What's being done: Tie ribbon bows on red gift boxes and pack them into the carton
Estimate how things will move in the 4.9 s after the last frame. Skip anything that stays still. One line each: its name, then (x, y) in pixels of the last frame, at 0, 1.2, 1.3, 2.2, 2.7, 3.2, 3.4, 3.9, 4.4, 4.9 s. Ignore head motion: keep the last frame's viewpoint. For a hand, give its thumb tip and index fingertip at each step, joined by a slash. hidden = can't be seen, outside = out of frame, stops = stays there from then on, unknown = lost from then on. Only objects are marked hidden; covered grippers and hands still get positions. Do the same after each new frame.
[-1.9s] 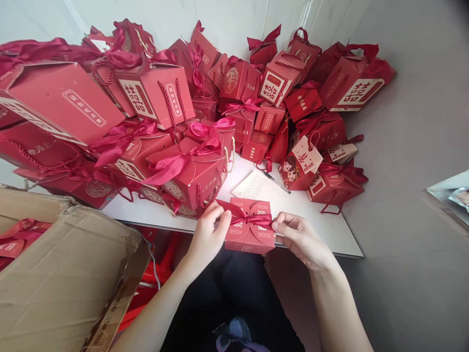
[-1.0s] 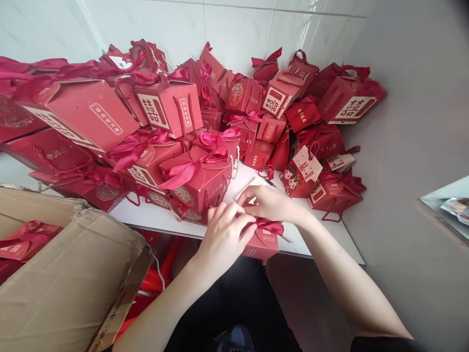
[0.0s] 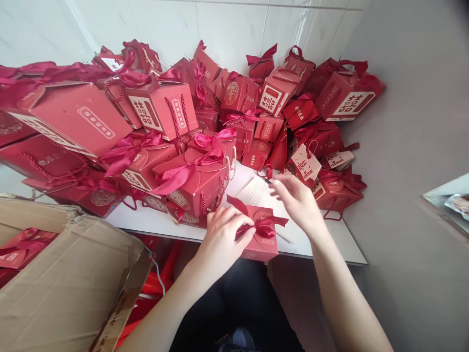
left hand: (250, 227)/(251, 229) (246, 224)/(243, 215) (243, 222)/(237, 219) (240, 218)/(230, 233) (241, 220)/(234, 233) (238, 219)/(231, 231) (237, 221)/(229, 231) (235, 220)/(227, 230) stops
right hand: (268, 185)/(267, 189) (279, 216)/(278, 227) (269, 231)/(273, 236) (267, 227)/(282, 249) (267, 226)/(276, 243) (274, 223)/(282, 238) (277, 221)/(286, 238) stops

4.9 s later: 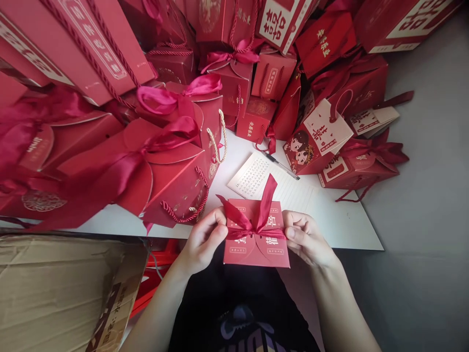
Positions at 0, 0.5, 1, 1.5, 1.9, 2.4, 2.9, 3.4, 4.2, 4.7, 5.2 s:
small red gift box with ribbon bow: (255, 233) (253, 233) (253, 239) (251, 236) (250, 231) (246, 227) (246, 228) (251, 229) (254, 230) (254, 233) (253, 234)
left hand: (224, 223)/(216, 236) (245, 253)/(219, 223) (237, 254)/(237, 231) (221, 233)/(234, 219) (235, 210)/(241, 207) (240, 215)/(239, 216) (244, 216)/(243, 218) (250, 216)/(250, 219) (252, 217)/(253, 220) (252, 218)/(253, 220) (253, 220)/(253, 212)
right hand: (286, 228)/(296, 237) (294, 239)/(275, 199) (277, 292)/(279, 255) (271, 286)/(261, 297) (239, 274)/(238, 297) (279, 264)/(265, 279) (278, 238)/(284, 254) (275, 257)/(284, 274) (259, 320)/(254, 330) (217, 283)/(203, 297) outside

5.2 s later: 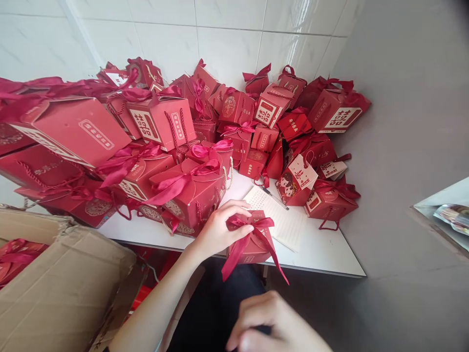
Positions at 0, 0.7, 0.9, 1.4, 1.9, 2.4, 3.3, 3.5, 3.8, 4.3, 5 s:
small red gift box with ribbon bow: (250, 237) (251, 236) (251, 237) (251, 236) (252, 237) (253, 232) (257, 237) stops
left hand: (251, 226)/(250, 221) (233, 214)/(225, 231) (230, 217)/(225, 234) (228, 218)/(226, 234) (228, 216)/(225, 229) (248, 226)/(250, 225) (251, 230)/(252, 232) stops
right hand: (241, 334)/(232, 351) (264, 213)/(277, 234) (268, 215)/(277, 236) (267, 216)/(274, 234) (283, 250)/(280, 244) (246, 262)/(238, 258) (232, 284)/(224, 284) (271, 312)/(258, 299) (288, 243)/(288, 272) (276, 260)/(290, 281) (250, 311)/(248, 322)

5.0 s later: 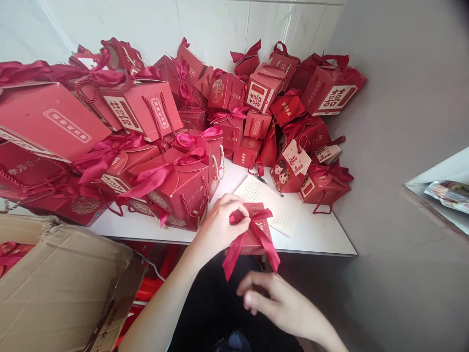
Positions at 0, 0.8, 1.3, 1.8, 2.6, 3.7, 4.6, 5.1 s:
left hand: (247, 218)/(246, 221) (247, 218)/(248, 222) (247, 218)/(248, 222) (248, 219)/(248, 223) (240, 209)/(233, 195) (233, 212)/(222, 227) (235, 211)/(222, 226) (227, 205)/(222, 220)
right hand: (244, 296)/(243, 306) (212, 260)/(202, 287) (288, 247)/(281, 269) (274, 239)/(278, 263) (260, 196)/(277, 218) (272, 211)/(276, 227) (236, 270)/(225, 265) (224, 269)/(215, 266)

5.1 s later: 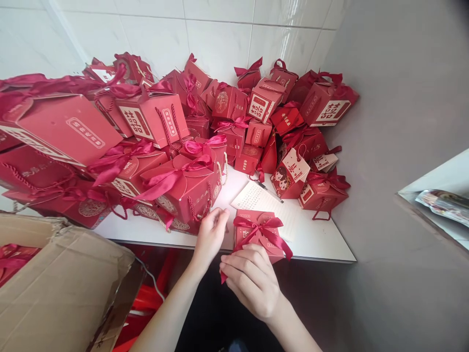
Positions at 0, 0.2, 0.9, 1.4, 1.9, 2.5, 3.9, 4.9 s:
left hand: (231, 209)/(226, 224) (256, 224)/(256, 221) (257, 226)/(259, 227) (256, 227)/(259, 229) (246, 206)/(241, 205) (240, 214)/(236, 227) (207, 268)/(218, 263) unknown
right hand: (228, 270)/(220, 267) (217, 298)/(215, 284) (284, 240)/(294, 262) (290, 248)/(299, 269) (286, 207)/(287, 231) (277, 216)/(284, 235) (285, 235)/(280, 217) unknown

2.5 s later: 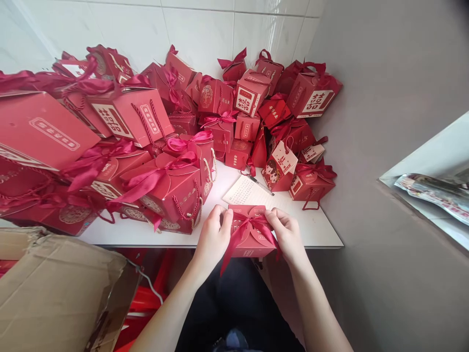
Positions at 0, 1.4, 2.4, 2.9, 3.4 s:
small red gift box with ribbon bow: (249, 231) (250, 234) hidden hidden (256, 211)
left hand: (229, 210)/(226, 224) (198, 267)/(210, 260) unknown
right hand: (266, 210)/(274, 228) (274, 228)/(270, 211) unknown

